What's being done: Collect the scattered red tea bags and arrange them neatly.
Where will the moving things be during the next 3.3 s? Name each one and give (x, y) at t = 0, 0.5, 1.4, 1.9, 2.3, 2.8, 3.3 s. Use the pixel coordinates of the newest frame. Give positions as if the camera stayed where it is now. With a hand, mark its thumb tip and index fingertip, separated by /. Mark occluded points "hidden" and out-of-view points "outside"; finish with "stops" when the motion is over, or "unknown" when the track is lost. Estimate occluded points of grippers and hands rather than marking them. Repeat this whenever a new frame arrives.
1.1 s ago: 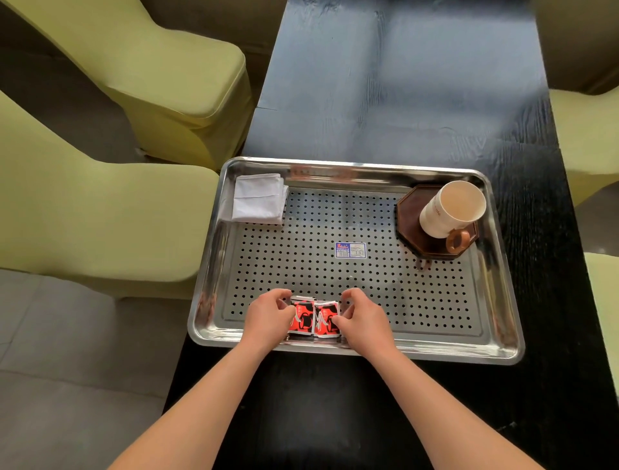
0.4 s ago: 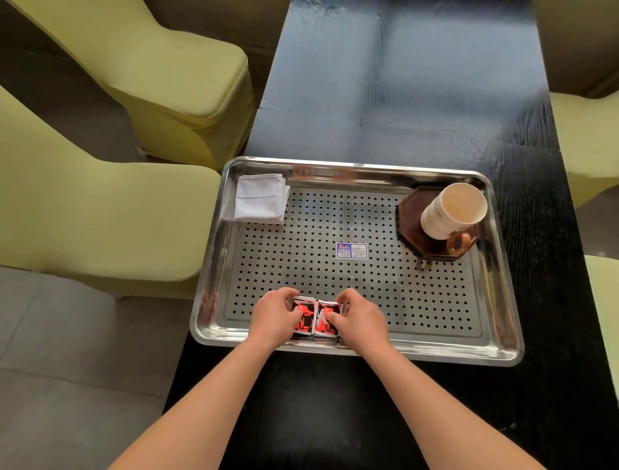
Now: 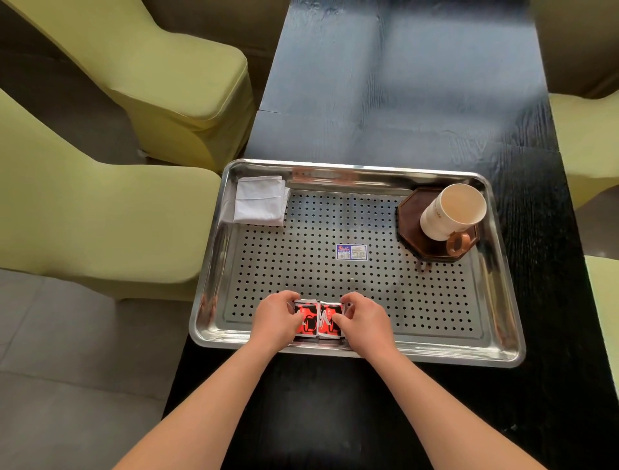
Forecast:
left hand: (301, 308)/(298, 290) (310, 310)/(306, 293) (301, 309)/(299, 287) (301, 312)/(303, 297) (304, 309)/(303, 291) (300, 317)/(299, 291) (284, 309)/(286, 284)
right hand: (333, 309)/(341, 297) (338, 311)/(343, 294) (347, 312)/(353, 300) (347, 315)/(347, 305) (349, 312)/(348, 301) (356, 318)/(352, 300) (376, 303)/(373, 283)

